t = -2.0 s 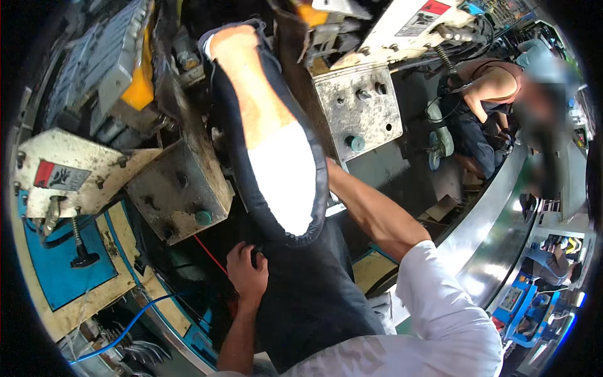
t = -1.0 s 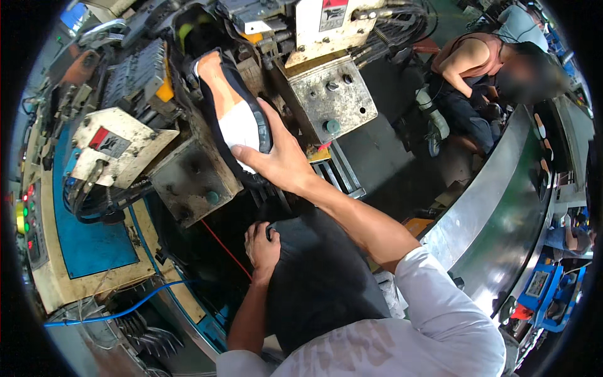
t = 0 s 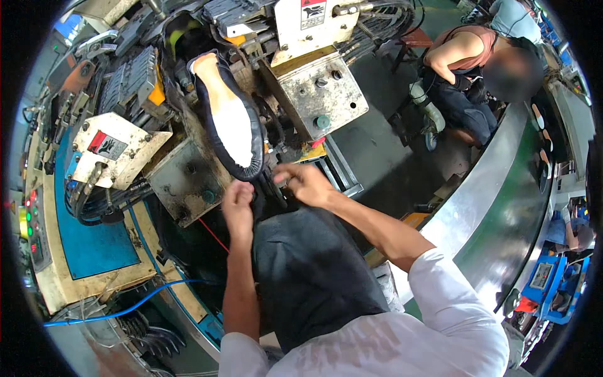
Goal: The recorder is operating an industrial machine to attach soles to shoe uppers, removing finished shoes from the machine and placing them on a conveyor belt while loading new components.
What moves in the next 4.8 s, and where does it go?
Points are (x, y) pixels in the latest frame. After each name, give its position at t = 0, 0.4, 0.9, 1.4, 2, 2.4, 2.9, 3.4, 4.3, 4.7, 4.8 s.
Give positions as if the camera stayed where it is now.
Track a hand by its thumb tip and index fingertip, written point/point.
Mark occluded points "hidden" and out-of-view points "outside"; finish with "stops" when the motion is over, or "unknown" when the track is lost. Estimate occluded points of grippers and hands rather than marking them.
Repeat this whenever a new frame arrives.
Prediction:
black shoe with orange and white insole: (227, 117) (212, 119) (327, 245) (335, 273) (334, 272) (332, 275) (317, 262) (219, 101) (226, 128) stops
left hand: (247, 188)/(247, 180) (196, 124)/(204, 111) (312, 281)/(294, 249) (303, 234)/(303, 226) (303, 232)/(307, 223) (320, 240)/(308, 223) (283, 228)/(276, 216) (296, 219)/(292, 211) (295, 226)/(291, 219) stops
right hand: (286, 183)/(278, 168) (217, 130)/(232, 108) (333, 242)/(365, 198) (343, 303)/(357, 262) (342, 303)/(328, 293) (340, 304)/(326, 294) (340, 299)/(326, 284) (242, 146)/(226, 109) (272, 162)/(276, 154) (276, 164)/(275, 158) (291, 186)/(277, 175)

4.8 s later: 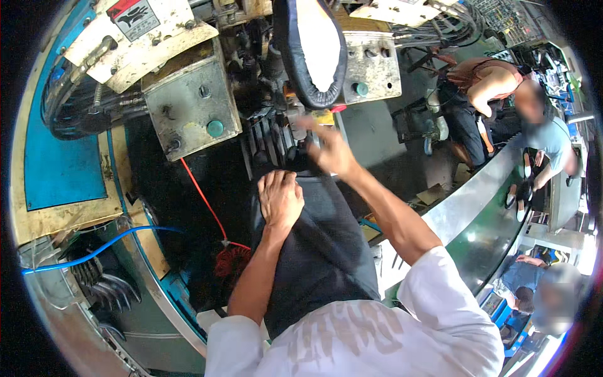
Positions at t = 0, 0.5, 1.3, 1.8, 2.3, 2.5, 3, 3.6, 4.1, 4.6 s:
black shoe with orange and white insole: (313, 42) (313, 42) (313, 42) outside outside outside outside stops
black shoe with white patterned insole: (440, 313) (440, 313) (440, 313) (440, 313) (440, 313) (440, 313) (440, 313) (440, 313) (447, 313) (431, 274)
left hand: (296, 185)/(293, 175) (296, 190)/(295, 180) (293, 188)/(292, 179) (287, 187)/(287, 179) (290, 188)/(290, 179) (292, 188)/(292, 178) (286, 190)/(287, 180) (362, 222)/(364, 215) (359, 214)/(360, 209) (394, 196)/(404, 201)
right hand: (313, 140)/(301, 125) (301, 109)/(297, 89) (310, 98)/(328, 53) (278, 61)/(278, 15) (263, 3)/outside outside (297, 130)/(294, 97) (400, 340)/(414, 337) (384, 310)/(397, 310) (382, 287)/(411, 264)

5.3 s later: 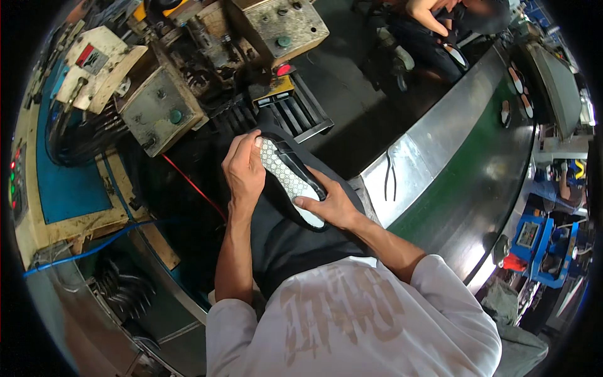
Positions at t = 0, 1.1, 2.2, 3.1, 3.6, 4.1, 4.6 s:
black shoe with orange and white insole: outside outside outside (204, 170) (219, 177) (220, 175) (225, 170)
black shoe with white patterned insole: (290, 181) (295, 163) (317, 105) (181, 7) (184, 15) (184, 15) (186, 8)
left hand: (260, 140)/(260, 133) (266, 131)/(268, 127) (184, 60)/(192, 60) (207, 189)/(196, 170) (216, 187)/(212, 176) (215, 184)/(209, 174) (218, 180)/(211, 170)
right hand: (297, 203)/(305, 169) (310, 214)/(293, 183) (321, 168)/(312, 140) (194, 56)/(181, 30) (236, 96)/(249, 61) (225, 46)/(232, 19) (194, 60)/(179, 31)

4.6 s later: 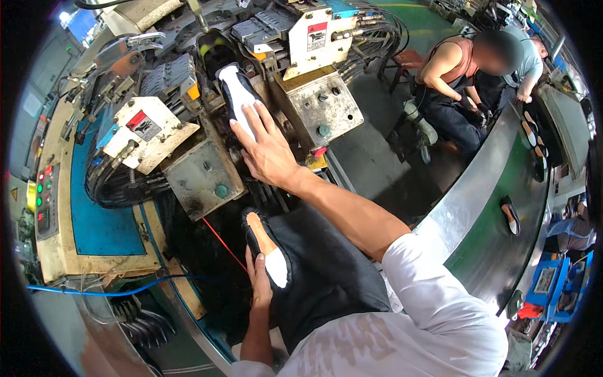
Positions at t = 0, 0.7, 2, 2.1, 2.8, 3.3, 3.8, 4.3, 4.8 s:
black shoe with orange and white insole: (268, 250) (262, 242) (200, 342) (201, 343) outside outside outside stops
black shoe with white patterned insole: (242, 104) (219, 63) hidden hidden hidden hidden hidden hidden (198, 115)
black fabric pouch: hidden hidden (276, 375) (276, 375) (276, 375) (276, 375) (274, 361) (267, 367) (268, 365)
left hand: (259, 256)/(251, 244) (259, 257)/(249, 246) (241, 340)/(209, 337) (240, 346)/(208, 343) outside outside (270, 370)/(270, 372) (244, 362)/(236, 363) (297, 262)/(271, 253)
right hand: (246, 151)/(233, 121) (217, 98)/(207, 71) (295, 217)/(292, 213) (299, 215)/(296, 211) (291, 210)/(289, 210) (292, 203)/(291, 205) (294, 204)/(291, 207) (292, 214)/(289, 214) (307, 213)/(299, 199)

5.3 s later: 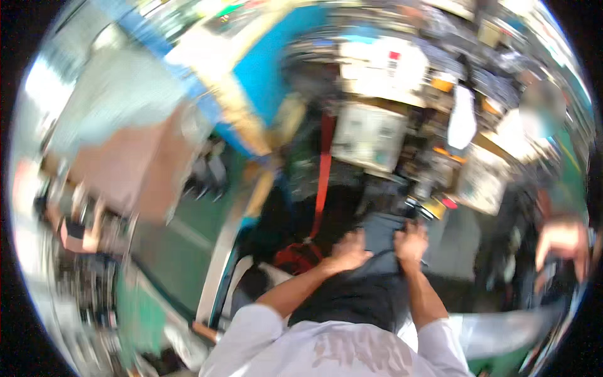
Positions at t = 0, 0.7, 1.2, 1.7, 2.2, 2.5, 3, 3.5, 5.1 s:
black shoe with white patterned insole: (462, 115) (469, 134) (472, 135) (259, 203) (208, 324) (223, 321) (215, 319) hidden hidden
left hand: (369, 254)/(360, 231) (444, 112)/(451, 127) (424, 161)/(425, 111) (273, 230)/(240, 203) (216, 323)/(195, 325) (226, 324)/(199, 326) (236, 302)/(230, 296) (267, 251)/(261, 243) unknown
right hand: (400, 235)/(410, 221) (396, 232)/(403, 225) (403, 234)/(409, 226) (407, 232)/(412, 221) (400, 228)/(407, 215) (408, 226)/(414, 214) (396, 234)/(403, 224) (390, 230)/(398, 221) (395, 242)/(406, 230)

